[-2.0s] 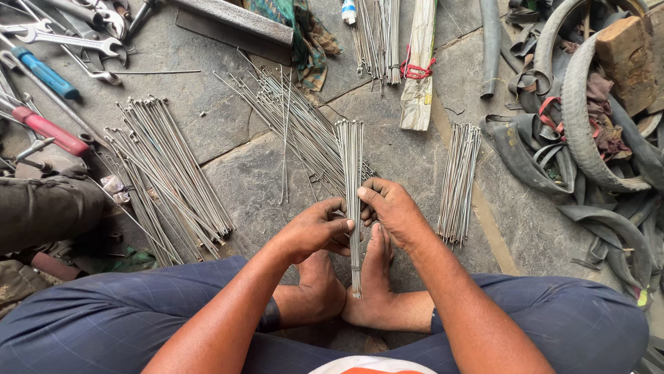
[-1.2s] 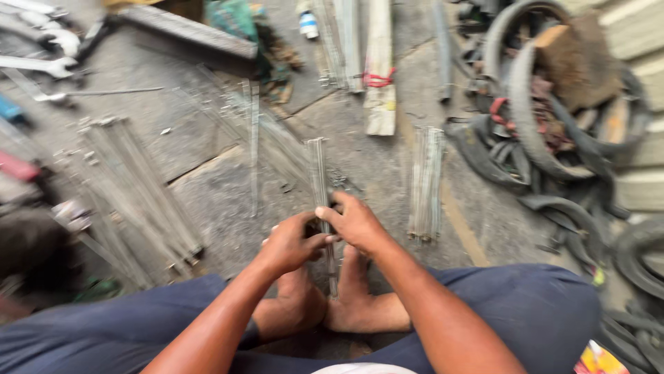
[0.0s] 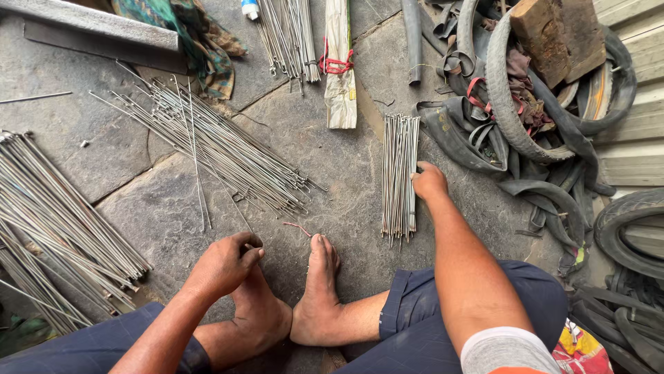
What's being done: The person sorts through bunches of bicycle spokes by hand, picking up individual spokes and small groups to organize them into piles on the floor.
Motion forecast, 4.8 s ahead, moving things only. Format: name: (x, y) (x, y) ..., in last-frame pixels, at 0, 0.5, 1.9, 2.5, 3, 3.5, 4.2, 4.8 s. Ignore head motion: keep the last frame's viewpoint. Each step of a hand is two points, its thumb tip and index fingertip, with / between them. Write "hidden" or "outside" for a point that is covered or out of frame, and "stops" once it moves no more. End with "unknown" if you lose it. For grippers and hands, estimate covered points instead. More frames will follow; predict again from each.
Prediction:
pair of long thin spokes: (194, 154) (194, 154) (227, 234) (243, 256) (243, 305) (251, 307) (222, 247) (220, 244)
left hand: (261, 251)/(258, 247) (256, 246)/(250, 243) (213, 200)/(220, 189) (223, 212)/(238, 200) (258, 236)/(272, 235) (268, 247)/(280, 242) (213, 199)/(223, 185) (211, 198)/(221, 183)
right hand: (414, 175)/(420, 163) (366, 166)/(367, 156) (250, 250)/(249, 243) (263, 269)/(259, 262) (269, 253)/(258, 249) (269, 239)/(245, 237) (250, 296)/(241, 291) (253, 302)/(243, 288)

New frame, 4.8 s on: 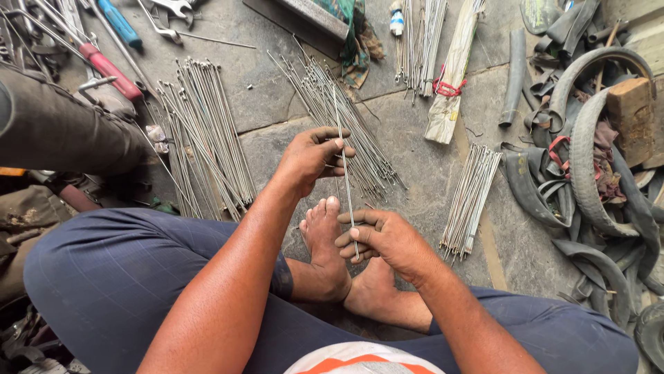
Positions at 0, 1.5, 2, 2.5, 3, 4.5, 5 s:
pair of long thin spokes: (345, 175) (463, 216) hidden hidden hidden hidden hidden
left hand: (340, 141)/(348, 134) (328, 169)/(329, 164) (320, 167)/(317, 167) (320, 145)/(325, 141) (330, 141)/(332, 138) (327, 155)/(329, 157) (330, 155)/(331, 157)
right hand: (353, 230)/(340, 220) (472, 220)/(473, 219) (330, 169)/(343, 168) (339, 177)/(341, 180) (347, 217)/(337, 210) (384, 155)/(386, 151) (386, 149)/(387, 145)

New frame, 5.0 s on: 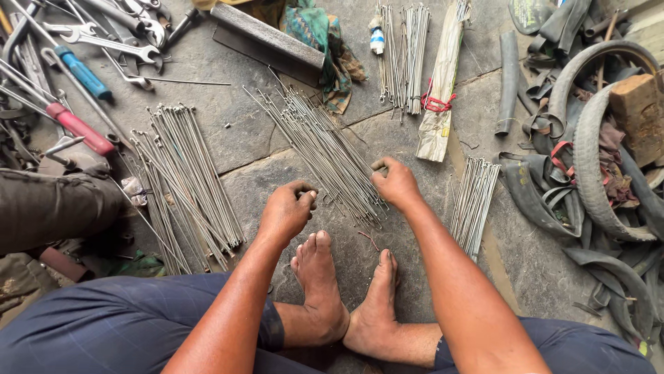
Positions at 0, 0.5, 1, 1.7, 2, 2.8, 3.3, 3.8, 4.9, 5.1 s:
small bunch of silver spokes: (363, 166) (369, 190) (353, 241) (452, 236) (389, 225) (349, 258) (369, 228) (363, 208) (361, 214) (355, 253)
left hand: (313, 193)/(316, 193) (315, 196)/(315, 195) (338, 197)/(337, 194) (306, 167)/(307, 183) (314, 178)/(312, 187) (349, 197)/(355, 195) (315, 174)/(311, 181) (298, 164)/(301, 169) (349, 202)/(351, 192) (355, 209)/(357, 197)
right hand: (375, 175)/(376, 169) (379, 198)/(379, 197) (357, 244)/(350, 233) (416, 231)/(405, 228) (370, 224)/(363, 222) (345, 254)/(347, 267) (374, 231)/(366, 230) (358, 205)/(355, 207) (352, 221)/(355, 246) (345, 241)/(351, 267)

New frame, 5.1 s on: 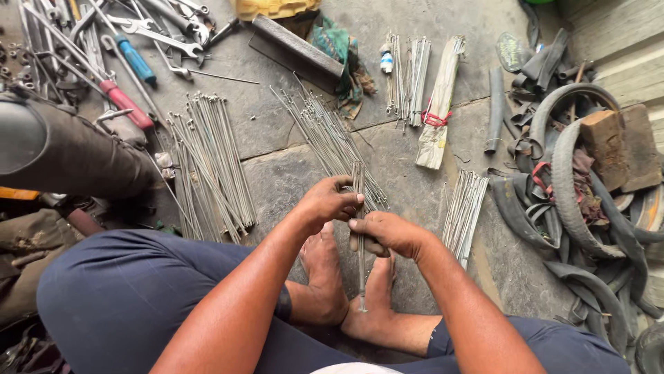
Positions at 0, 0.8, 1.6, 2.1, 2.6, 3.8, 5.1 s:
small bunch of silver spokes: (360, 234) (341, 218) (339, 220) (384, 196) (376, 219) (421, 96) hidden
left hand: (362, 194)/(364, 186) (336, 188)/(331, 169) (339, 187)/(337, 181) (344, 182)/(334, 203) (328, 179)/(324, 188) (405, 215)/(388, 208) (317, 195)/(306, 188)
right hand: (353, 220)/(356, 247) (346, 261)/(347, 264) (350, 238)/(348, 240) (373, 200)/(370, 200) (380, 209)/(370, 201) (421, 87)/(427, 78) (342, 182)/(348, 159)

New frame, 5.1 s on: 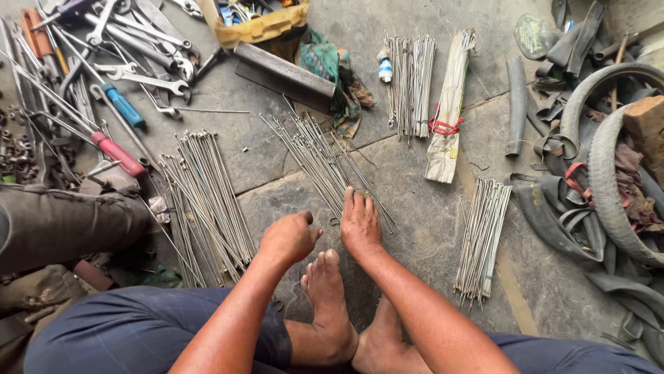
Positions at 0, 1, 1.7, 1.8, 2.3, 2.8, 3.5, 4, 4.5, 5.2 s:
left hand: (318, 235)/(307, 226) (318, 238)/(307, 231) (317, 238)/(309, 231) (317, 237)/(309, 230) (312, 236)/(307, 228) (307, 233)/(304, 227) (298, 235)/(301, 228) stops
right hand: (347, 213)/(352, 188) (354, 160)/(354, 158) (368, 166)/(376, 159) (371, 171)/(380, 163) (397, 122)/(399, 108) (345, 228)/(343, 224) (389, 260)/(390, 251) (345, 195)/(351, 174) (318, 233)/(319, 207) (333, 199)/(351, 179)

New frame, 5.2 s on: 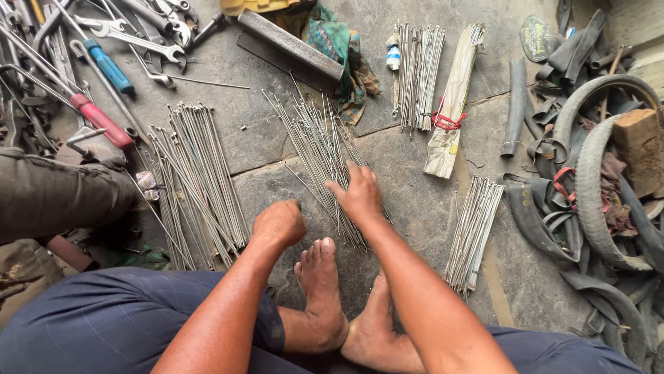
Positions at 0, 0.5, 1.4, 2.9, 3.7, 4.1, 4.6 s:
loose heap of thin spokes: (322, 164) (312, 156) (305, 172) (298, 167) (302, 172) (304, 172) (313, 174)
few short steel spokes: hidden (358, 166) (350, 163) (354, 168) (403, 190) (430, 161) (407, 169)
left hand: (298, 219)/(295, 212) (295, 210)/(293, 185) (292, 211)/(300, 187) (292, 210)/(298, 191) (292, 211)/(299, 191) (289, 215)/(299, 190) (289, 201)/(286, 187)
right hand: (330, 183)/(350, 163) (323, 197)/(323, 169) (345, 165)/(354, 161) (350, 172)/(350, 167) (403, 158)/(395, 155) (422, 160)/(416, 158) (407, 160)/(404, 165)

